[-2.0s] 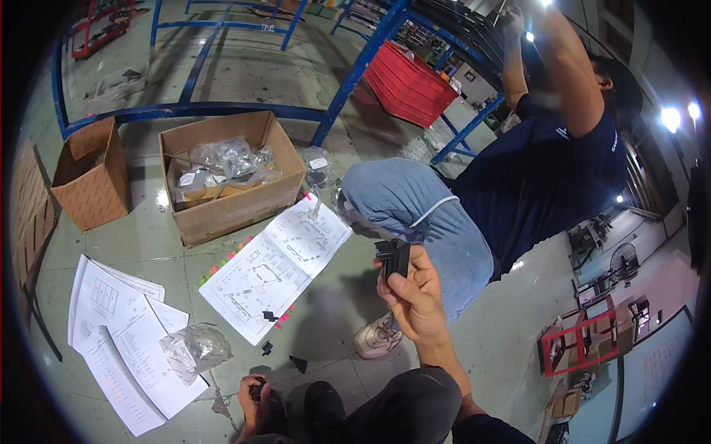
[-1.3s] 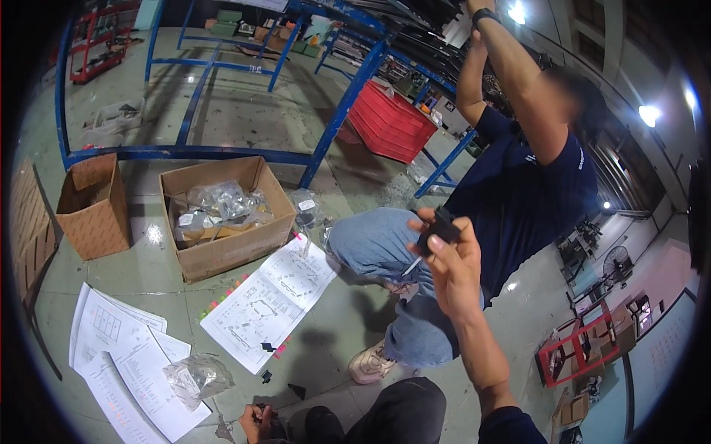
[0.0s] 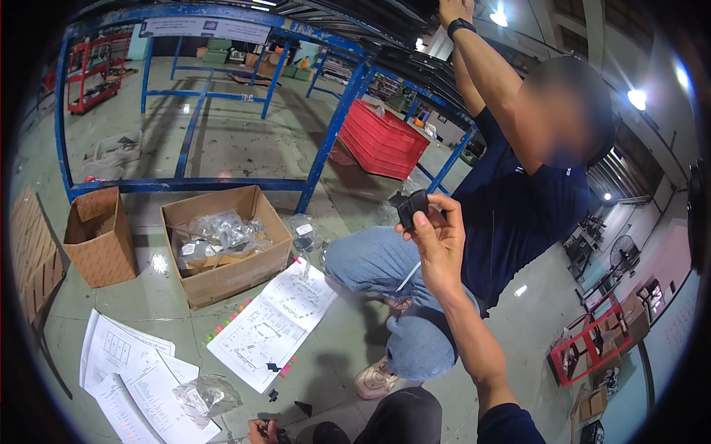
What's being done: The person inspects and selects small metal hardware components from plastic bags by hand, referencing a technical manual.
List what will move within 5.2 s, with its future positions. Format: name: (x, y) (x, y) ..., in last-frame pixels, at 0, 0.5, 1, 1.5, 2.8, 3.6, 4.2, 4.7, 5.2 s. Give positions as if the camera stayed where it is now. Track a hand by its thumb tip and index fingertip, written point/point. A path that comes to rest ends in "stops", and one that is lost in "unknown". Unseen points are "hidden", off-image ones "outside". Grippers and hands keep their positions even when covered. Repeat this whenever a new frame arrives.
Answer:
black rectangular hardware block: (413, 209) (413, 208) (408, 200) (408, 199) (417, 203) (321, 223) (336, 231) stops
left hand: (272, 419)/(267, 425) (268, 417)/(262, 421) (268, 421)/(261, 423) (269, 425)/(261, 426) (274, 413)/(253, 401) (274, 370)/(247, 350) (270, 373)/(245, 353) (236, 246)/(213, 197) outside
right hand: (420, 215)/(424, 199) (415, 219)/(424, 207) (414, 217)/(416, 193) (412, 213)/(418, 196) (415, 236)/(405, 218) (288, 285)/(275, 262) (324, 316)/(321, 304) (329, 306)/(334, 279) (334, 371)/(357, 292)

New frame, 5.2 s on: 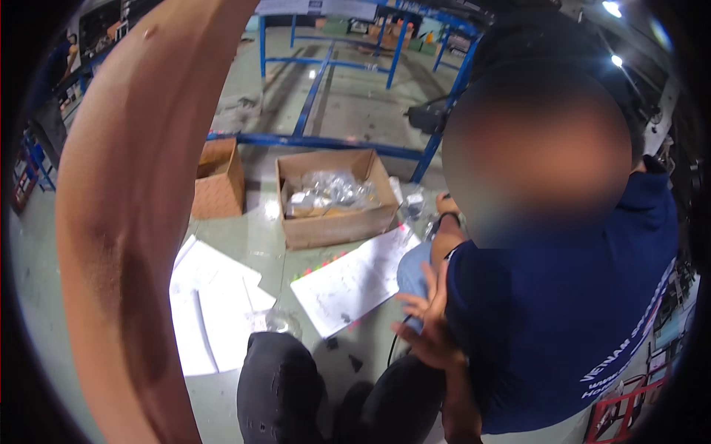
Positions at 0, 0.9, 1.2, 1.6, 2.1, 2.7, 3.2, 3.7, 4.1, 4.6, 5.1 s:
black grooved hardware piece with prong: hidden (313, 335) (316, 360) (320, 362) (321, 365) (318, 356) (338, 322) (338, 306) (345, 317) (333, 327) (327, 330)
left hand: outside (312, 335)/(307, 333) (320, 365)/(314, 364) (324, 372)/(317, 370) (326, 371)/(318, 368) (320, 364)/(316, 357) (341, 329)/(329, 318) (336, 310)/(333, 312) (342, 322)/(341, 323) (332, 331)/(331, 333) (329, 335)/(326, 338)
right hand: (391, 331)/(441, 267) (354, 356)/(359, 343) (355, 369)/(360, 357) (349, 364)/(356, 349) (353, 369)/(361, 352) (354, 346)/(351, 339) (352, 367)/(351, 361) (351, 368)/(351, 361) (351, 369)/(351, 362) (352, 358)/(358, 347) (348, 354)/(351, 345)

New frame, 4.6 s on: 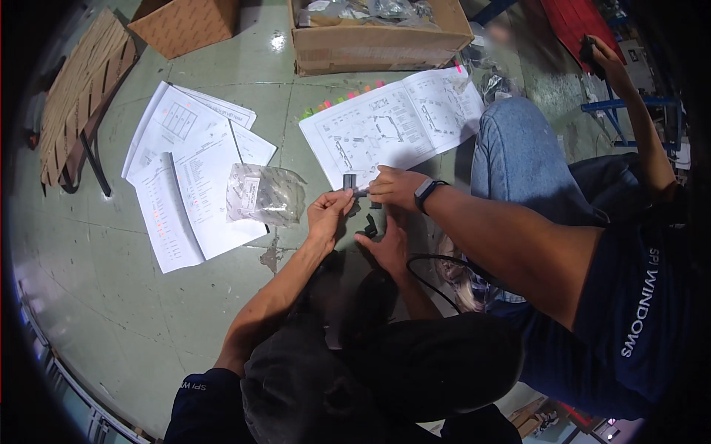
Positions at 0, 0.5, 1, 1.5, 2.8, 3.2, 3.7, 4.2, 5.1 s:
black grooved hardware piece with prong: (349, 183) (339, 185) (331, 184) (325, 187) stops
black angled hardware piece: (369, 229) (376, 224) (363, 204) (346, 195) (363, 215) (362, 225) (371, 216) (371, 221) (351, 212)
left hand: (348, 191)/(345, 192) (341, 194)/(337, 196) (333, 196)/(328, 194) (326, 198)/(322, 195) (315, 201)/(314, 196) stops
right hand: (370, 228)/(379, 212) (366, 224)/(372, 212) (354, 204)/(363, 193) (375, 220)/(377, 213) (372, 204)/(367, 200) (367, 211)/(369, 206) (371, 214)/(387, 197) (381, 224)/(385, 212) (363, 253)/(372, 243)

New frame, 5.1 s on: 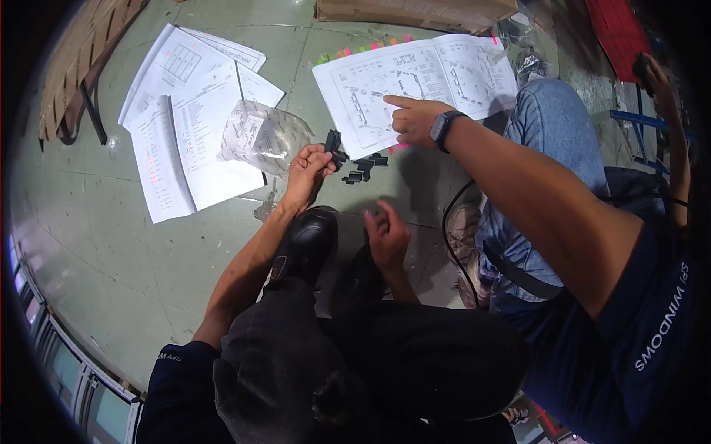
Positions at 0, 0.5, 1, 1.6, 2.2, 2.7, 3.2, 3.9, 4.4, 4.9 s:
black angled hardware piece: (364, 166) (364, 166) (367, 183) (352, 143) (359, 146) stops
small black square fitting: (379, 160) (379, 160) (379, 160) (384, 158) (389, 157) (373, 135) stops
right hand: (368, 217)/(378, 207) (367, 219)/(373, 210) (372, 190)/(376, 177) (356, 152)/(361, 141) (379, 164)/(387, 157) (377, 145)/(387, 127) (347, 157)/(353, 156) (371, 153)/(375, 162) (365, 188)/(370, 180) (369, 178)/(368, 171)

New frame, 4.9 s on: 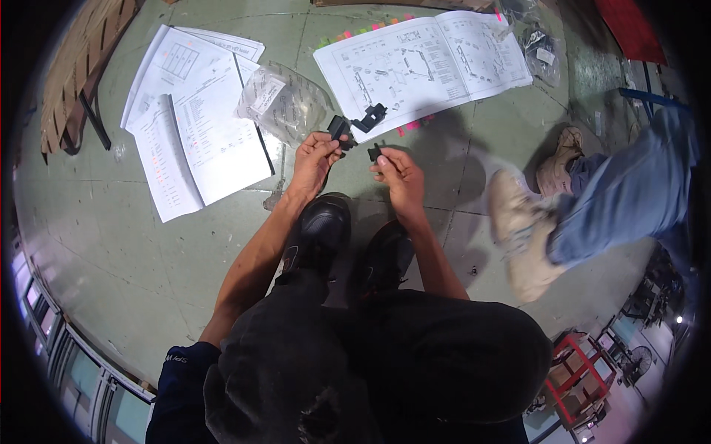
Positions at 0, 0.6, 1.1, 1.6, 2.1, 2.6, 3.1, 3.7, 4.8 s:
black grooved hardware piece with prong: (339, 129) (309, 59) (293, 94) (310, 122) (306, 113) (317, 80) (319, 73) (344, 119) (429, 165)
black angled hardware piece: (364, 124) (364, 124) (364, 124) (364, 124) (364, 124) (364, 124) (364, 124) (364, 124) (382, 49)
clear plastic bag with label: (282, 103) (282, 103) (282, 103) (300, 105) (301, 112) (285, 103) (307, 105) (314, 103) (314, 103)
open technical manual with colored tabs: (423, 69) (423, 69) (430, 68) (429, 63) (431, 61) (431, 51) (432, 47) (439, 55) (439, 55)
left hand: (334, 141)/(331, 137) (306, 79)/(298, 72) (290, 111)/(282, 104) (304, 135)/(297, 127) (302, 126)/(293, 119) (314, 88)/(312, 88) (321, 81)/(317, 81) (342, 132)/(339, 130) (372, 76)/(379, 48)
right hand: (381, 160)/(380, 154) (398, 151)/(386, 150) (404, 133)/(397, 143) (386, 114)/(385, 123) (394, 113)/(390, 125) (382, 93)/(378, 103) (377, 85)/(377, 94) (367, 128)/(366, 131) (437, 180)/(440, 174)

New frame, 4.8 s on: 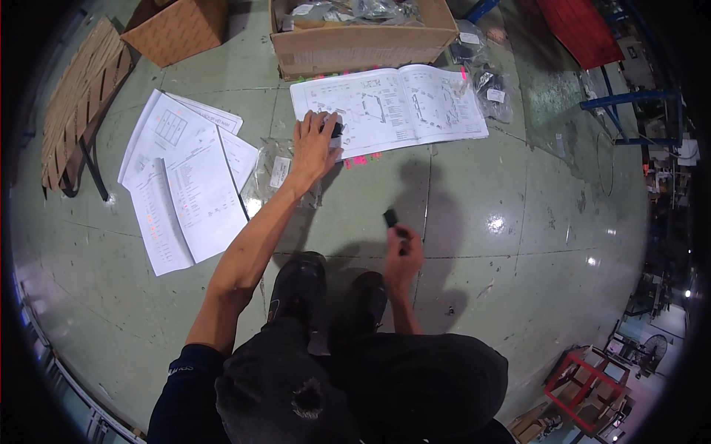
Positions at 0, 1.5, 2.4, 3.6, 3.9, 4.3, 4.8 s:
black grooved hardware piece with prong: (392, 220) hidden hidden hidden hidden hidden (666, 175)

